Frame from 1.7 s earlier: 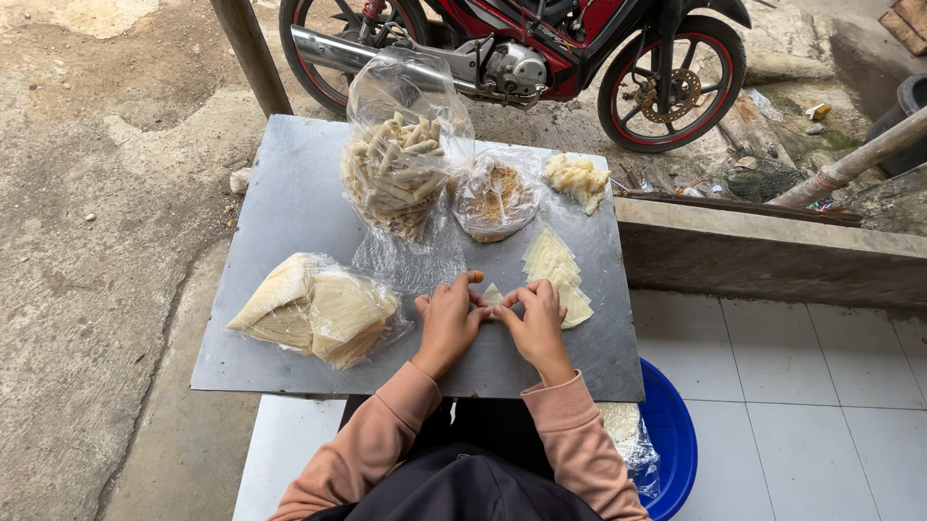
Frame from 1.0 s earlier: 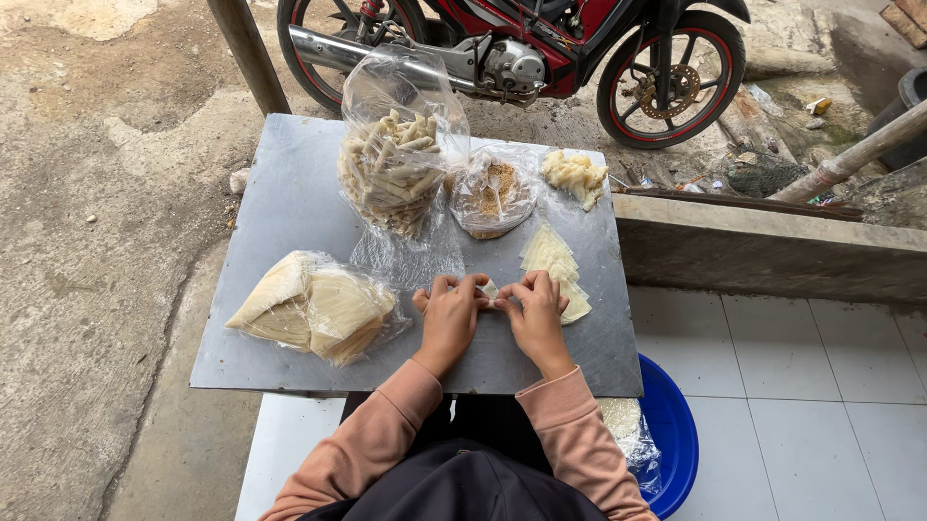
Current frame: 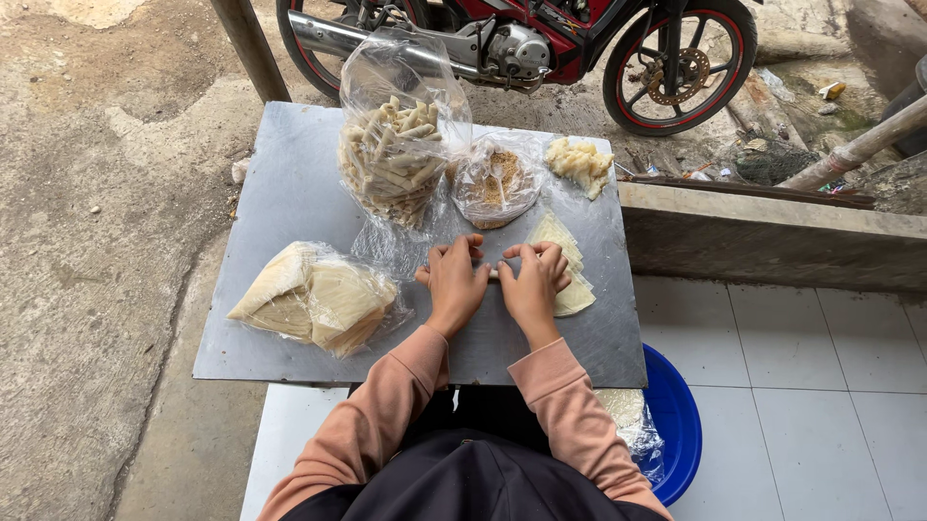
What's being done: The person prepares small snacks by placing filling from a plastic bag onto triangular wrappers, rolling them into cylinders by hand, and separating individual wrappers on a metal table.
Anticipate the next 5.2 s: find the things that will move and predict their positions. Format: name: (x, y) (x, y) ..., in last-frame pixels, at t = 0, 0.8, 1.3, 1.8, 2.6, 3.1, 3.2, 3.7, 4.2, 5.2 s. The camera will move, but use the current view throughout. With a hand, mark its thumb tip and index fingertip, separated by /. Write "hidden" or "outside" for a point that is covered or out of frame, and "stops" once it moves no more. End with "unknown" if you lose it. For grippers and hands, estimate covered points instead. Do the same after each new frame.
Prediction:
triangular pastry wrapper: (492, 274) (528, 225) hidden hidden hidden hidden hidden hidden hidden hidden
triangular pastry wrapper: (575, 295) (558, 292) (561, 294) (562, 290) (576, 245) (485, 286) (482, 299) stops
small plastic spoon: hidden hidden hidden hidden hidden hidden hidden (505, 175) (505, 156) (528, 182)
left hand: (488, 267)/(479, 244) (527, 230)/(510, 185) (476, 119)/(457, 76) (545, 300)/(550, 278) (543, 297)/(537, 259) (453, 292)/(449, 274) (458, 298)/(447, 276) (470, 309)/(454, 279) stops
right hand: (499, 266)/(509, 259) (546, 311)/(553, 306) (546, 317)/(556, 306) (577, 280)/(576, 282) (594, 233)/(599, 232) (463, 306)/(466, 289) (488, 270)/(494, 258) (507, 190)/(515, 184) (509, 147)/(513, 144) (560, 174)/(547, 176)

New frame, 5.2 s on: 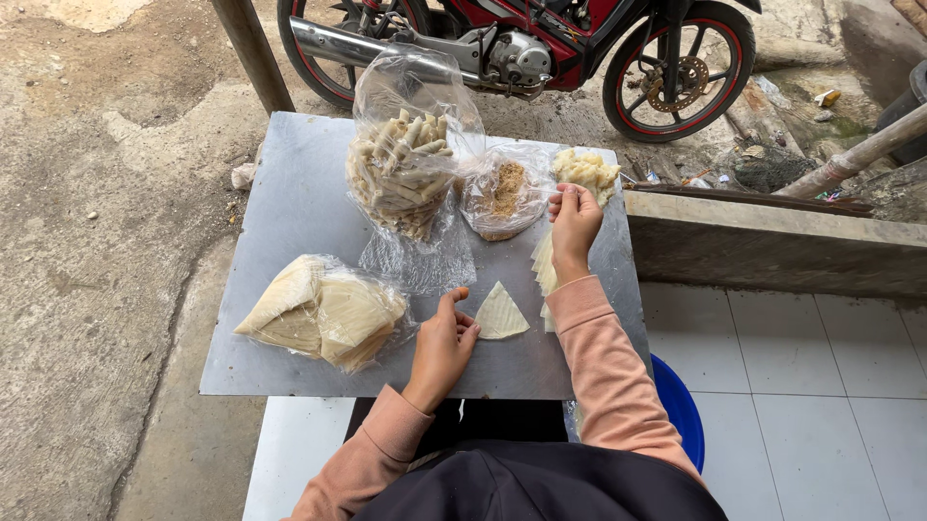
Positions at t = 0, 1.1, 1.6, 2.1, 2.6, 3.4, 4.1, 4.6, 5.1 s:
small plastic spoon: (537, 194) (523, 320) (558, 288) hidden hidden hidden hidden hidden hidden
left hand: (476, 325)/(464, 291) (481, 324)/(469, 290) (488, 319)/(474, 291) (492, 324)/(484, 291) (496, 323)/(491, 290) (496, 323)/(490, 291) (497, 336)/(495, 303) (489, 326)/(496, 298) (492, 310)/(496, 287)
right hand: (570, 187)/(557, 188) (559, 320)/(549, 317) (601, 290)/(589, 286) (537, 245)/(555, 220) (531, 326)/(538, 324) (509, 335)/(503, 321) (505, 324)/(502, 320) (503, 321)/(508, 316) (500, 314)/(508, 309)

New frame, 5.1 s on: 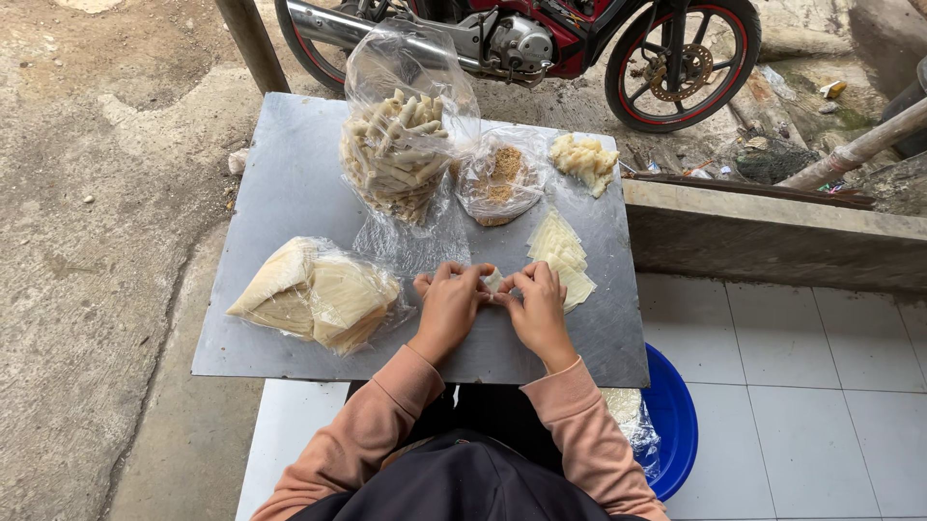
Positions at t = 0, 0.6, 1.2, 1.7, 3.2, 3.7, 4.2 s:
small plastic spoon: hidden hidden hidden hidden hidden (511, 170) (528, 186)
left hand: (486, 293)/(490, 269) (479, 288)/(490, 262) (486, 277)/(491, 262) (492, 251)/(482, 220) (479, 301)/(469, 268) (474, 296)/(473, 269) (479, 302)/(467, 268)
right hand: (495, 296)/(503, 292) (498, 296)/(502, 287) (503, 284)/(504, 277) (504, 252)/(515, 251) (529, 208)/(546, 194) (529, 169)/(524, 173) (560, 179)/(546, 181)

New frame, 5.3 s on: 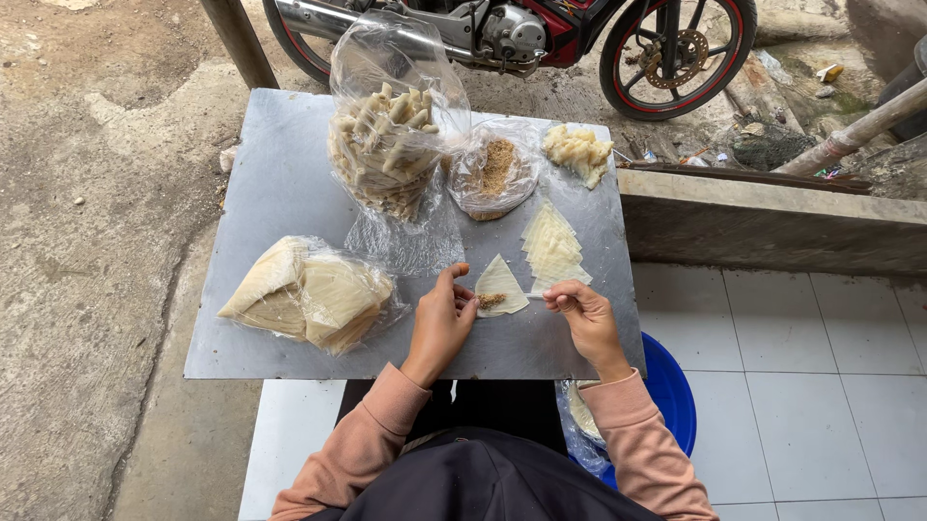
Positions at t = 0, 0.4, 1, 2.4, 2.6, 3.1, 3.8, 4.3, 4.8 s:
triangular pastry wrapper: (498, 289) (500, 289) (506, 290) (496, 278) (496, 278) (503, 279) (502, 273) (501, 282) (505, 266)
small plastic spoon: (521, 297) (536, 190) hidden hidden hidden hidden hidden hidden hidden
left hand: (476, 299)/(465, 266) (479, 292)/(471, 267) (496, 302)/(490, 269) (493, 299)/(488, 278) (495, 290)/(488, 264) (496, 289)/(489, 273) (493, 275)/(492, 260) (493, 286)/(485, 262) (502, 241)/(493, 208)
right hand: (558, 298)/(549, 296) (567, 199)/(555, 194) (529, 307)/(541, 303) (500, 294)/(499, 292) (500, 294)/(510, 286) (503, 292)/(510, 291) (506, 280)/(514, 277) (507, 286)/(516, 281) (518, 233)/(534, 232)

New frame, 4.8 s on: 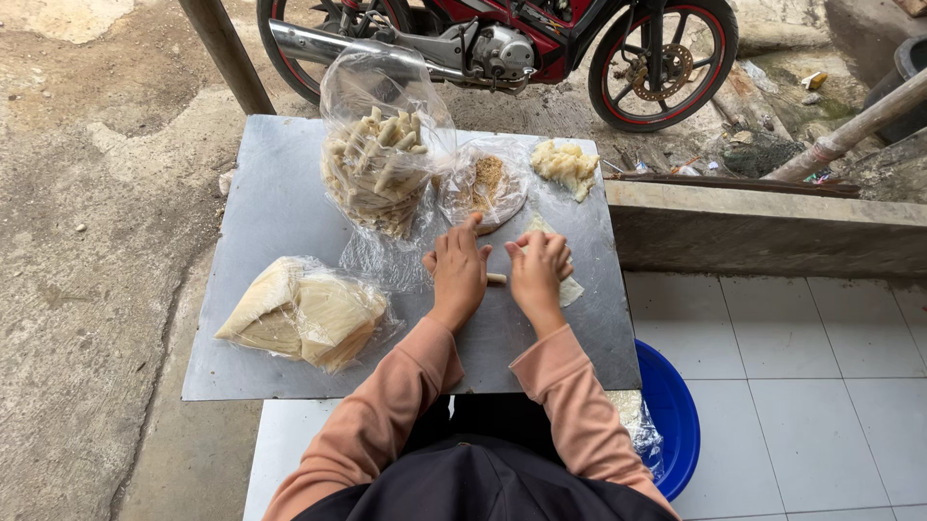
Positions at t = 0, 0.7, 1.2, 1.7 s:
triangular pastry wrapper: (569, 289) (547, 268) (479, 289) (483, 290)
left hand: (491, 254)/(480, 222) (406, 101)/(397, 71) (456, 283)/(451, 261) (467, 307)/(461, 275)
right hand: (507, 245)/(522, 244) (561, 264)/(564, 265) (485, 264)/(495, 249) (494, 176)/(493, 174)

